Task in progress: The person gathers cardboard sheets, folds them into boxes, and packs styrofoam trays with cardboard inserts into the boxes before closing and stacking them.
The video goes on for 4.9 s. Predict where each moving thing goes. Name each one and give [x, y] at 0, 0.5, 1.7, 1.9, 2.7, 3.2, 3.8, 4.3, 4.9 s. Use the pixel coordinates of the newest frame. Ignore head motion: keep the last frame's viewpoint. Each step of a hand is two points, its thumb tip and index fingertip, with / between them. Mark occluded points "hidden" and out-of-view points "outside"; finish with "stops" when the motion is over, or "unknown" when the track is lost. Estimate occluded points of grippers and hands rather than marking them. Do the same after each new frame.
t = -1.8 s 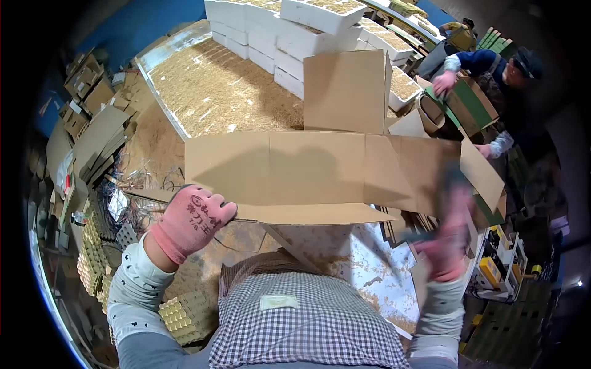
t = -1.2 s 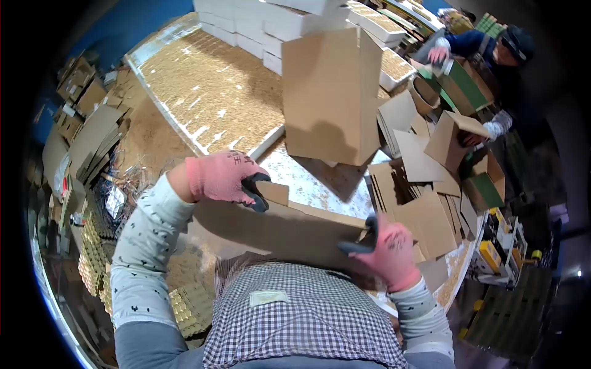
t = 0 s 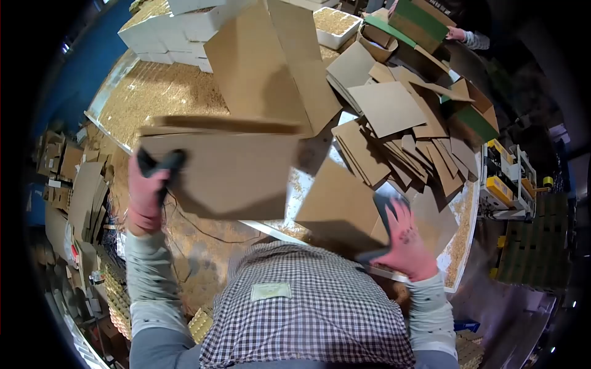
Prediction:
long creased cardboard strip: [351, 212] [389, 234] [389, 234] [391, 227] [351, 222] [332, 191] [439, 214] [447, 75] [447, 75]
bunch of cardboard panels: [226, 171] [346, 162] [400, 120] [394, 112] stops
large folded cardboard sheet: [270, 69] [270, 69] [270, 69] [270, 69] [270, 69] [270, 69] [270, 69] [273, 76] [377, 120]
left hand: [170, 162]/[168, 139] [364, 243]/[376, 145] [411, 77]/[395, 54] [353, 210]/[369, 185] [278, 249]/[300, 246] [140, 217]/[144, 189] [251, 172]/[261, 136] [252, 47]/[270, 22] [60, 125]/[61, 113]
right hand: [370, 255]/[386, 204] [387, 240]/[412, 185] [467, 214]/[455, 195] [402, 263]/[426, 230] [362, 238]/[372, 218] [395, 180]/[393, 172] [486, 204]/[496, 193] [346, 179]/[360, 144] [434, 180]/[441, 172]

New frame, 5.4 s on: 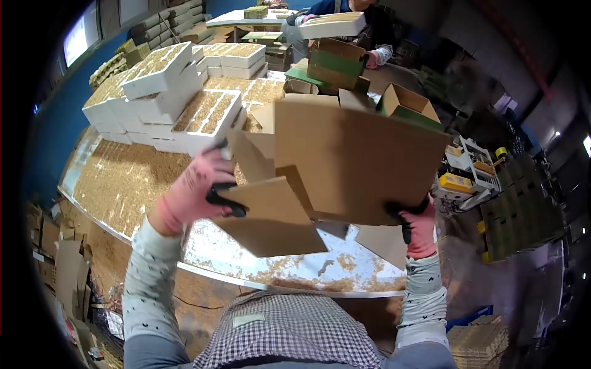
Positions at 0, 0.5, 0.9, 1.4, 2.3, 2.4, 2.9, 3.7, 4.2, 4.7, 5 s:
large folded cardboard sheet: [356, 164] [330, 205] [266, 186] [266, 153] [266, 153] [266, 153] [266, 153] [266, 153] hidden hidden hidden
creased cardboard piece: [268, 217] [258, 263] [241, 252] [230, 225] [178, 186] [224, 130] [294, 190] [180, 143] [248, 252] stops
left hand: [230, 213]/[233, 190] [224, 247]/[219, 218] [212, 243]/[213, 239] [148, 232]/[149, 219] [115, 197]/[109, 175] [158, 146]/[155, 123] [241, 183]/[236, 141] [157, 187]/[165, 178] [280, 130]/[286, 137] [294, 263]/[309, 257] [328, 286]/[355, 285]
right hand: [394, 210]/[405, 187] [390, 209]/[384, 202] [273, 213]/[295, 135] [312, 230]/[303, 211] [357, 171]/[371, 148] [336, 139]/[352, 115] [328, 207]/[342, 194] [422, 238]/[410, 228] outside unknown

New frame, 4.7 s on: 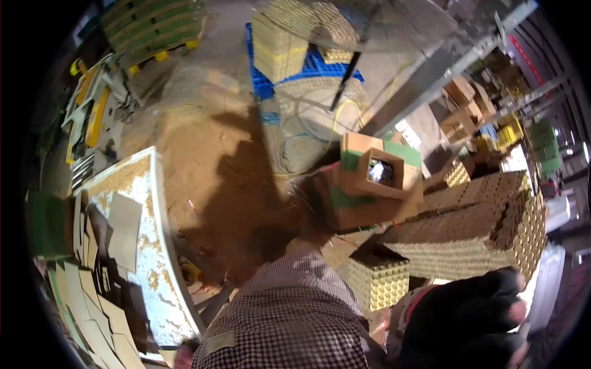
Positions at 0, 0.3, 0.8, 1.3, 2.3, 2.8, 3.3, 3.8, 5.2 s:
small open box of packets: [380, 173] [394, 157] [310, 187] outside hidden hidden hidden hidden outside
stack of flat green and brown cartons: [379, 180] [379, 180] [379, 180] [379, 180] [379, 180] [391, 162] [391, 191] [378, 185] outside
red plastic strap: hidden hidden hidden hidden hidden hidden [355, 157] [355, 157] [176, 358]
left hand: [182, 326]/[169, 315] [170, 313]/[154, 289] [306, 283]/[274, 258] outside [264, 328]/[247, 315] [342, 174]/[335, 167] [338, 224]/[329, 220] [322, 192]/[328, 196] outside
right hand: [367, 356]/[388, 365] [415, 160]/[428, 148] [342, 181]/[339, 175] outside/[177, 358] [307, 272]/[304, 258] [422, 177]/[425, 179] [421, 205]/[423, 202] [411, 187]/[407, 188] [138, 350]/[120, 333]

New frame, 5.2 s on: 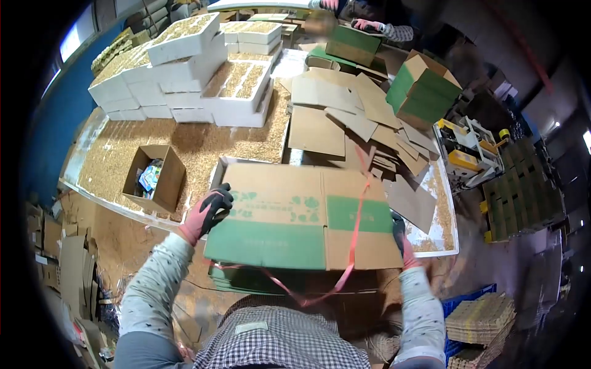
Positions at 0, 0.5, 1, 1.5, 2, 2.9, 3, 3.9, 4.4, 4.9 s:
stack of flat green and brown cartons: [305, 221] [311, 224] [310, 229] [274, 252] stops
red plastic strap: [354, 244] [360, 217] hidden hidden hidden hidden hidden hidden hidden hidden
green and brown carton: hidden hidden [319, 221] [318, 207] [308, 152] [313, 190] [273, 146] [249, 165] [268, 191] [292, 179]
white foam tray with husks: [237, 81] [237, 81] [237, 81] [237, 81] [237, 81] [237, 81] [237, 81] [250, 70] [255, 117] [307, 174]
left hand: [227, 206]/[228, 211] [325, 165]/[307, 166] [317, 160]/[303, 158] [333, 164]/[325, 137] [298, 323]/[332, 292] [258, 104]/[238, 75] [152, 143]/[174, 119] [182, 171]/[177, 145] [203, 129]/[217, 117] [208, 133]/[217, 118]
right hand: [392, 219]/[401, 201] [352, 265]/[343, 254] [416, 327]/[422, 326] [465, 232]/[489, 214] [354, 102]/[362, 74] [397, 162]/[392, 164] [390, 167]/[391, 138] [277, 72]/[276, 71] [338, 101]/[329, 92] [325, 125]/[327, 101]

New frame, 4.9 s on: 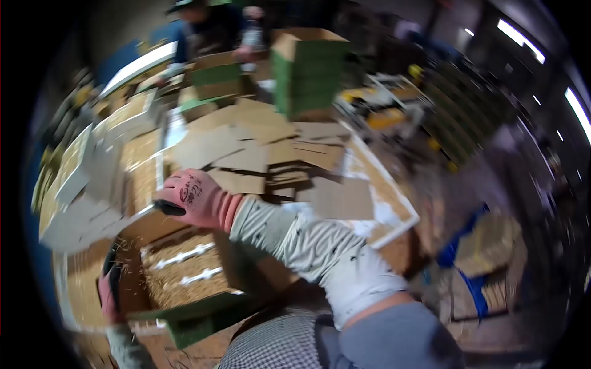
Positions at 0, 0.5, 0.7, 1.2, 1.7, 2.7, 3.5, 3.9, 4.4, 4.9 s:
green and brown carton: [185, 272] [192, 259] [188, 259] [183, 266] [178, 262] [178, 262] [183, 265] [257, 250] [316, 194] [316, 194]
grey cardboard insert: [340, 198] [340, 198] [340, 198] [340, 198] [337, 193] [324, 170] [180, 269] [259, 264] [338, 187] [338, 187]
small plastic packet: hidden hidden hidden hidden [102, 299] [169, 221] hidden hidden hidden hidden
green and brown carton: hidden hidden hidden hidden hidden hidden hidden [170, 276] [186, 243] [148, 264]
left hand: [117, 265]/[117, 246] [129, 260]/[129, 243] [125, 248]/[123, 234] [120, 253]/[120, 239] [107, 297]/[98, 289] [91, 279]/[75, 239] [172, 297]/[138, 255] [193, 280]/[184, 247] [165, 213]/[150, 201] [121, 332]/[111, 295]
right hand: [177, 216]/[165, 195] [381, 191]/[406, 203] [375, 174]/[403, 189] [356, 161]/[360, 158] [137, 250]/[118, 222] [349, 167]/[350, 138] [202, 269]/[203, 259] [318, 278]/[328, 248] [354, 198]/[378, 171] [151, 213]/[145, 172]

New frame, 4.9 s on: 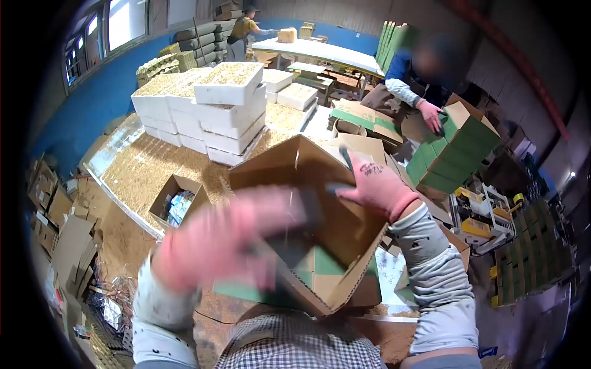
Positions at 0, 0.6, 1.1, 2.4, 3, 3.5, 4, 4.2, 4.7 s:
green and brown carton: [309, 221] [325, 240] [266, 238] [270, 225] [270, 225] [270, 225] [270, 225] [270, 225] [277, 248]
white foam tray with husks: [277, 151] [277, 151] [277, 151] [284, 208] [270, 240] [270, 240] hidden hidden hidden
grey cardboard insert: [351, 165] [351, 165] [351, 165] hidden [350, 153] [331, 168] [286, 221] [273, 223] [272, 243]
small plastic packet: hidden hidden hidden hidden [185, 201] [176, 138] hidden hidden hidden
left hand: [280, 260]/[306, 225] [324, 168]/[316, 139] [187, 196]/[197, 184] [216, 184]/[223, 174] [183, 205]/[177, 193] [172, 153]/[175, 132] [246, 233]/[252, 222] [193, 208]/[197, 158] [242, 245]/[249, 218]
right hand: [336, 187]/[348, 155] [368, 193]/[378, 174] [314, 275]/[320, 258] [335, 176]/[318, 163] [346, 172]/[348, 162] [338, 160]/[342, 148] [248, 254]/[247, 242] [341, 227]/[348, 217] [303, 282]/[336, 260]

